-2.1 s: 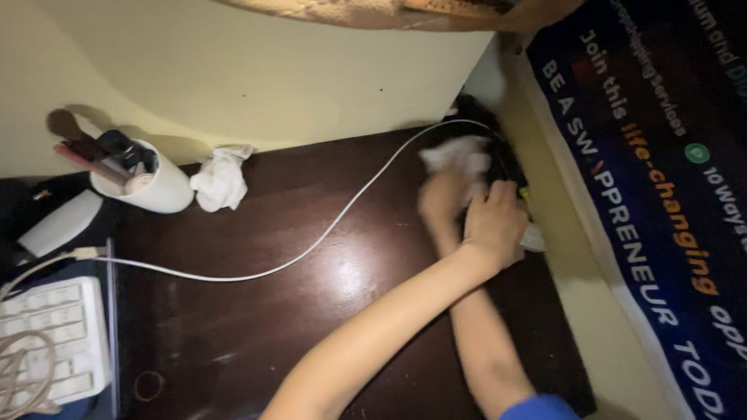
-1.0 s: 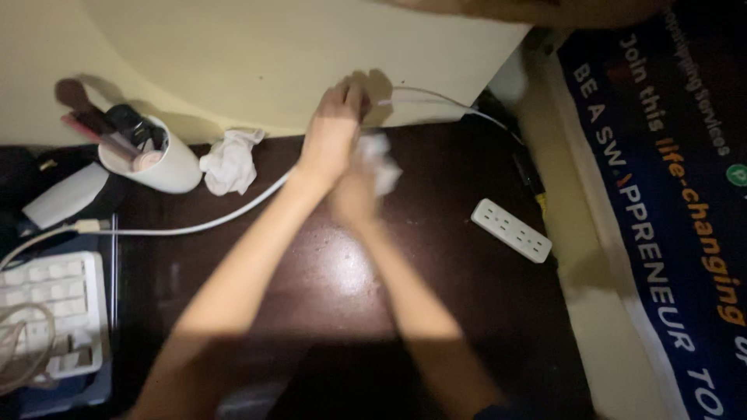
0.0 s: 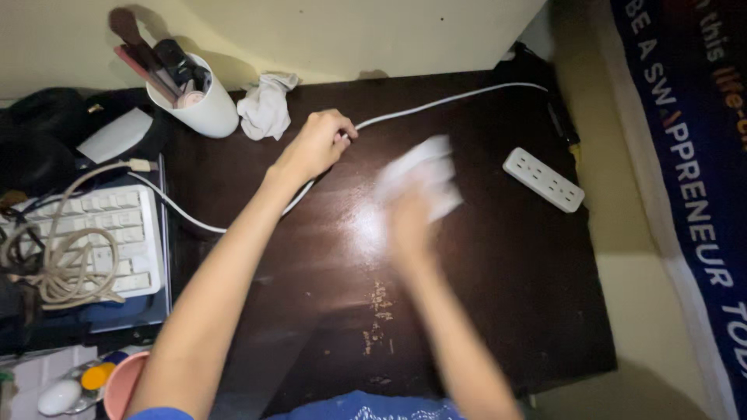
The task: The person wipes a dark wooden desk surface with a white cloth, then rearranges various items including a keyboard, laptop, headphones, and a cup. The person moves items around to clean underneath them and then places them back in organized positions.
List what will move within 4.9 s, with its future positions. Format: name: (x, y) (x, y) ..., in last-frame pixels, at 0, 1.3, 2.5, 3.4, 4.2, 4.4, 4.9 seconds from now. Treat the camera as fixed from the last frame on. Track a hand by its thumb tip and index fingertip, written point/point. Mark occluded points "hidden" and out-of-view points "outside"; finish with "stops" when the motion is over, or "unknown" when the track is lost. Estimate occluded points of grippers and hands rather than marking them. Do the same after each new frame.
white wiping cloth: (420, 180) (398, 325) (407, 366) (639, 299) (401, 343) (386, 355) (367, 336)
long white cable: (350, 131) (327, 230) (327, 230) (321, 231) (314, 264) stops
left hand: (341, 142)/(351, 136) (354, 329)/(372, 323) (350, 328)/(379, 322) (319, 246)/(313, 228) (401, 279)/(388, 289) (386, 258)/(389, 275) (379, 271)/(392, 277)
right hand: (401, 198)/(400, 191) (430, 303)/(389, 297) (459, 365)/(440, 374) (634, 313)/(655, 278) (455, 299)/(396, 301) (465, 307)/(406, 297) (406, 345)/(423, 330)

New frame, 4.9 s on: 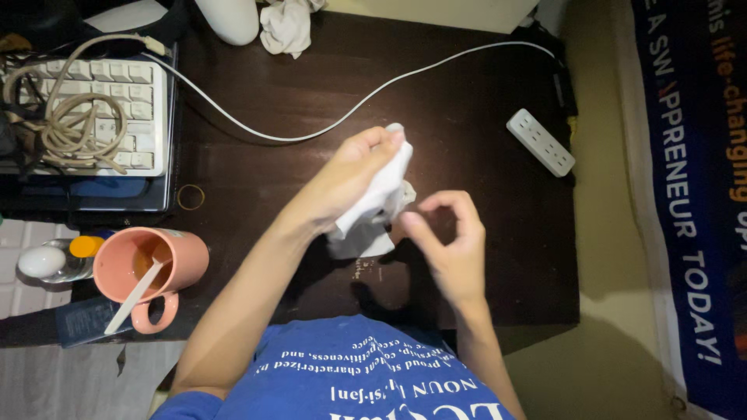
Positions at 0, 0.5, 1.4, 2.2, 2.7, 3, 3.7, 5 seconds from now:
white wiping cloth: (376, 204) (354, 209) (395, 215) (382, 215) (435, 232) (371, 187) (347, 214) (390, 219)
left hand: (397, 137)/(406, 153) (395, 128)/(398, 138) (326, 305)/(334, 291) (290, 294)/(299, 274) (333, 222)/(332, 210) (326, 125)/(331, 119) (280, 228)/(280, 223) (375, 140)/(379, 127)
right hand: (410, 218)/(426, 209) (402, 174)/(412, 170) (508, 308)/(497, 285) (554, 305)/(550, 277) (614, 232)/(610, 211) (513, 120)/(523, 116) (438, 229)/(437, 221) (402, 305)/(399, 288)

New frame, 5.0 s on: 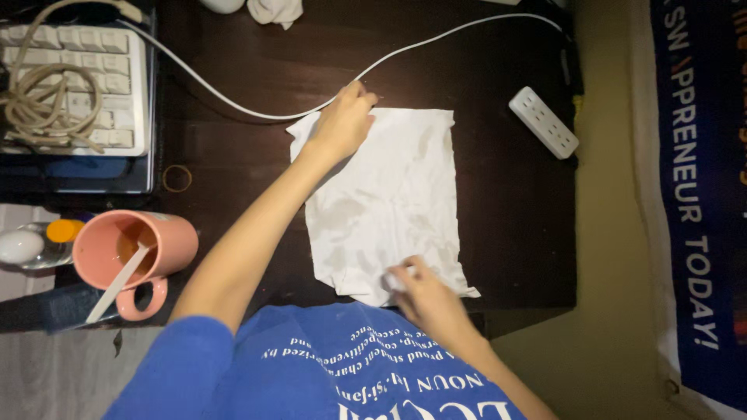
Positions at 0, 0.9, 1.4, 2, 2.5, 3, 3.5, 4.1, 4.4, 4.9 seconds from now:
white wiping cloth: (383, 204) (407, 154) (380, 150) (387, 147) (418, 137) (555, 210) (625, 177) (477, 181) (451, 196) (467, 173)
left hand: (371, 119)/(375, 104) (332, 52)/(352, 37) (246, 81)/(238, 74) (228, 91)/(225, 94) (243, 121)/(244, 120) (380, 339)/(384, 336) (472, 250)/(488, 136) (460, 180)/(477, 161) (450, 173)/(460, 154) (397, 147)/(448, 150)
right hand: (391, 294)/(390, 276) (490, 230)/(496, 228) (527, 201)/(532, 195) (563, 190)/(562, 178) (607, 166)/(608, 163) (631, 133)/(669, 140) (725, 170)/(703, 131) (548, 155)/(505, 145) (545, 157)/(486, 131) (540, 193)/(527, 191)

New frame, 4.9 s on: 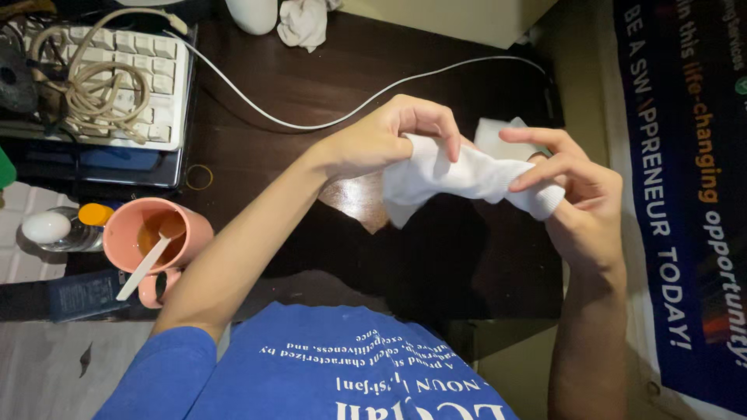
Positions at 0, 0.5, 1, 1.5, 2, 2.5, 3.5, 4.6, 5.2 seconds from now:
white wiping cloth: (467, 175) (451, 239) (451, 223) (461, 221) (495, 226) (446, 186) (413, 231) (547, 227) (566, 255)
left hand: (409, 157)/(451, 157) (428, 185)/(444, 173) (431, 147)/(453, 144) (427, 153)/(454, 155) (457, 224)/(478, 206) (433, 178)/(443, 150) (404, 199)/(430, 188) (278, 240)/(288, 220) (284, 239)/(298, 224)
right hand: (525, 188)/(515, 189) (512, 215)/(514, 182) (534, 233)/(549, 225) (533, 239)/(539, 226) (569, 193)/(552, 181) (474, 195)/(459, 173) (433, 248)/(414, 217) (511, 231)/(531, 219) (538, 256)/(556, 250)

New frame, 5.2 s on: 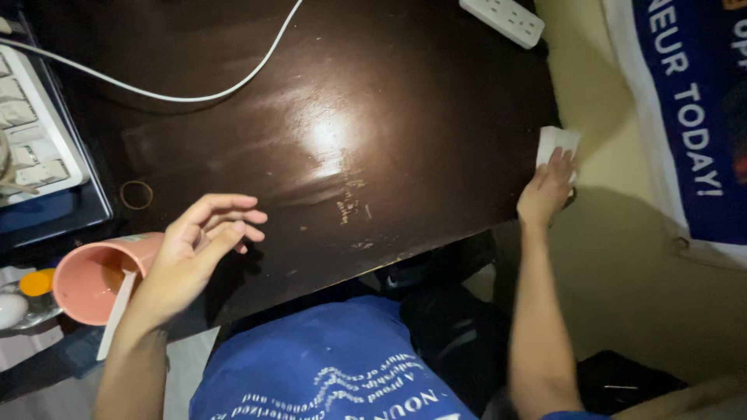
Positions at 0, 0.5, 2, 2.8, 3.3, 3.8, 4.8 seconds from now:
white wiping cloth: (557, 149) (483, 124) (239, 68) outside (285, 23) (166, 87) (91, 90)
long white cable: (247, 79) (247, 79) outside outside outside outside outside
left hand: (239, 225)/(250, 202) (227, 213)/(236, 193) (191, 15)/(186, 19) outside outside outside outside
right hand: (527, 159)/(546, 146) (466, 135)/(471, 128) (260, 87)/(259, 67) (302, 9)/outside (297, 55)/(295, 39) (198, 116)/(164, 94) (120, 111)/(80, 72)

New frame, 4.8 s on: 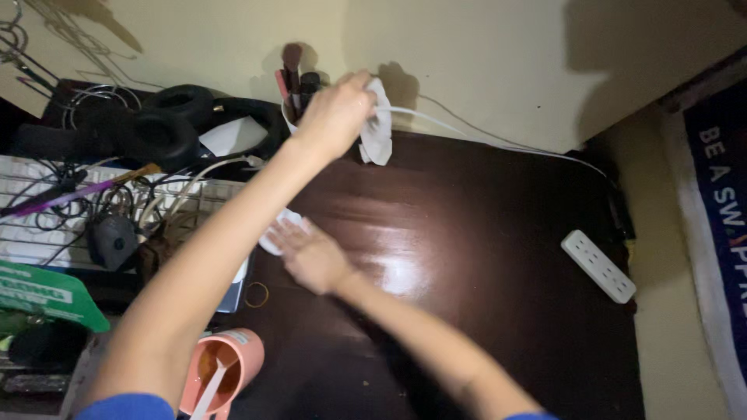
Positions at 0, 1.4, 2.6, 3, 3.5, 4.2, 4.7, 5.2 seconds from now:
white wiping cloth: (284, 231) (308, 295) (351, 371) (348, 398) outside (550, 306) (595, 353) outside
long white cable: (383, 108) (392, 160) (386, 198) stops
crumpled white cloth: (376, 126) (400, 146) (380, 154) stops
pink mug with spoon: (222, 370) (222, 370) (222, 370) outside outside (204, 412) (290, 328) (443, 304)
left hand: (369, 115)/(364, 111) (373, 178)/(381, 151) outside outside outside outside (260, 379)/(267, 406) (412, 344)/(405, 369)
right hand: (293, 249)/(284, 218) (333, 315)/(333, 297) (376, 403)/(378, 373) outside/(330, 419) outside (510, 288)/(532, 271) (598, 361)/(595, 345) outside

